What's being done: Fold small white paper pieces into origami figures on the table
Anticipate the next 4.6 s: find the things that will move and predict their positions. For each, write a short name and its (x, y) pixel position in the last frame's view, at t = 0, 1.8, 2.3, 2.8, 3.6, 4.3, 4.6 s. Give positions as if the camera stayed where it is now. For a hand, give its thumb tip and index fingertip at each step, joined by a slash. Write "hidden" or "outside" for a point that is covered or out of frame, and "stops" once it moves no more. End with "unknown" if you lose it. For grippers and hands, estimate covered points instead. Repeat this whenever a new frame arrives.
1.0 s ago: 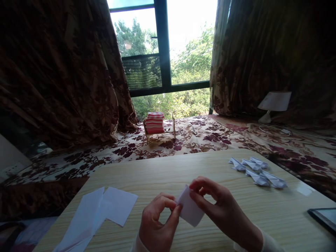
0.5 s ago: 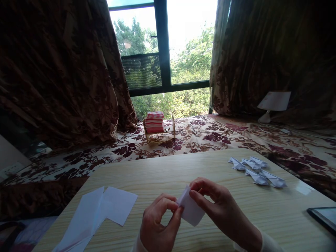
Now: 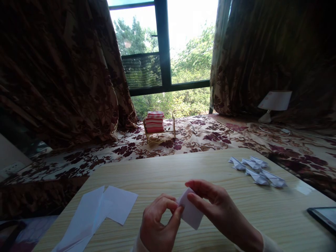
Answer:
small white paper square: (191, 209) outside outside outside outside outside outside
left hand: (178, 208)/(180, 215) outside/(162, 249) unknown
right hand: (188, 195)/(185, 189) outside outside unknown

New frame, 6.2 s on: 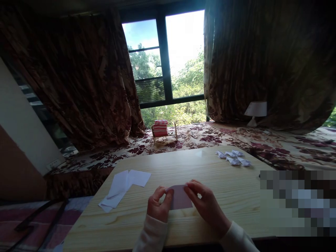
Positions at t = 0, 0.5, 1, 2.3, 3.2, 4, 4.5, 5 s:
small white paper square: (179, 197) (182, 189) (181, 191) (182, 190) (181, 191) (181, 200) (181, 200) (184, 200)
left hand: (172, 190)/(174, 194) (180, 195)/(179, 206) (178, 202)/(182, 206) (178, 199)/(180, 206) (178, 196)/(183, 198) (176, 196)/(185, 205) (176, 192)/(185, 205) (180, 196)/(183, 198)
right hand: (184, 189)/(185, 196) (186, 184)/(187, 193) (186, 189)/(189, 197) (181, 199)/(180, 203) (184, 191)/(181, 193) (187, 200)/(179, 201) (186, 200)/(178, 203) (187, 200)/(178, 194)

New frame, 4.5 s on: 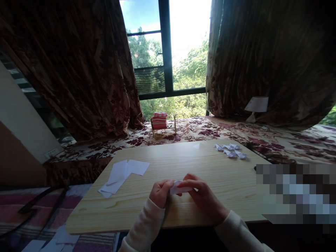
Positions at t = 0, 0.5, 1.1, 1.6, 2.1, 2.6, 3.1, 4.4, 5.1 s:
small white paper square: (178, 187) (181, 187) (181, 183) (180, 184) (180, 185) (180, 184) (180, 185) (179, 176) (177, 178)
left hand: (174, 179)/(182, 191) (178, 183)/(181, 185) (177, 183)/(179, 182) (175, 177)/(178, 185) (175, 178)/(178, 186) (175, 177)/(178, 186) (176, 179)/(183, 187) (177, 179)/(177, 181) (177, 183)/(171, 174)
right hand: (183, 187)/(176, 189) (184, 186)/(176, 181) (186, 177)/(186, 187) (184, 180)/(184, 190) (184, 180)/(184, 189) (185, 178)/(185, 189) (185, 178)/(186, 190) (186, 182)/(183, 176) (186, 184)/(183, 186)

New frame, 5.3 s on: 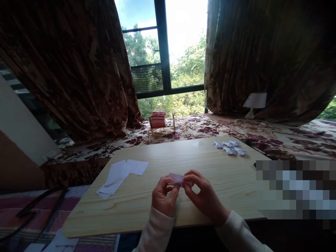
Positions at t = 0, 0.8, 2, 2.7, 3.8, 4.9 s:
small white paper square: (176, 179) (179, 186) (180, 187) (179, 185) (179, 187) (179, 188)

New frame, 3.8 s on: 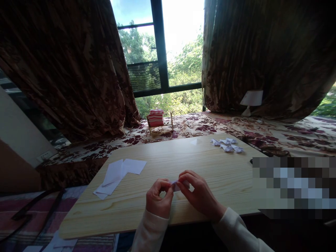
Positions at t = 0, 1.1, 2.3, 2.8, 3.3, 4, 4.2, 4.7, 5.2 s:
small white paper square: (176, 185) (176, 186) (180, 179) (180, 178) (177, 181) (176, 182) (177, 181) (188, 171) (179, 178)
left hand: (173, 186)/(172, 187) (173, 184)/(176, 187) (172, 180)/(176, 182) (171, 180)/(175, 181) (178, 185)/(179, 195) (177, 185)/(178, 195) (176, 185)/(176, 194) (156, 176)/(160, 178) (176, 181)/(180, 184)
right hand: (180, 183)/(180, 186) (180, 183)/(179, 187) (178, 181)/(181, 188) (181, 180)/(179, 185) (180, 181)/(180, 187) (179, 182)/(181, 189) (182, 180)/(185, 187) (189, 171)/(187, 178) (179, 180)/(178, 184)

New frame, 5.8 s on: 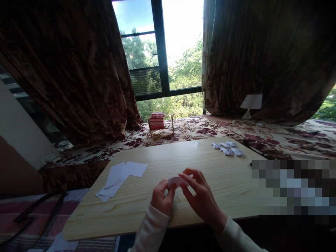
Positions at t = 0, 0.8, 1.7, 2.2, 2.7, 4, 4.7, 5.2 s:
left hand: (175, 183)/(179, 183) (176, 184)/(178, 192) (176, 185)/(179, 191) (176, 182)/(177, 187) (173, 185)/(177, 190) (169, 185)/(173, 191) (169, 187)/(174, 193) (172, 182)/(172, 179)
right hand: (184, 184)/(178, 175) (184, 186)/(176, 180) (186, 186)/(178, 183) (186, 183)/(182, 183) (183, 184)/(180, 179) (182, 186)/(178, 177) (189, 178)/(188, 180) (187, 180)/(188, 186)

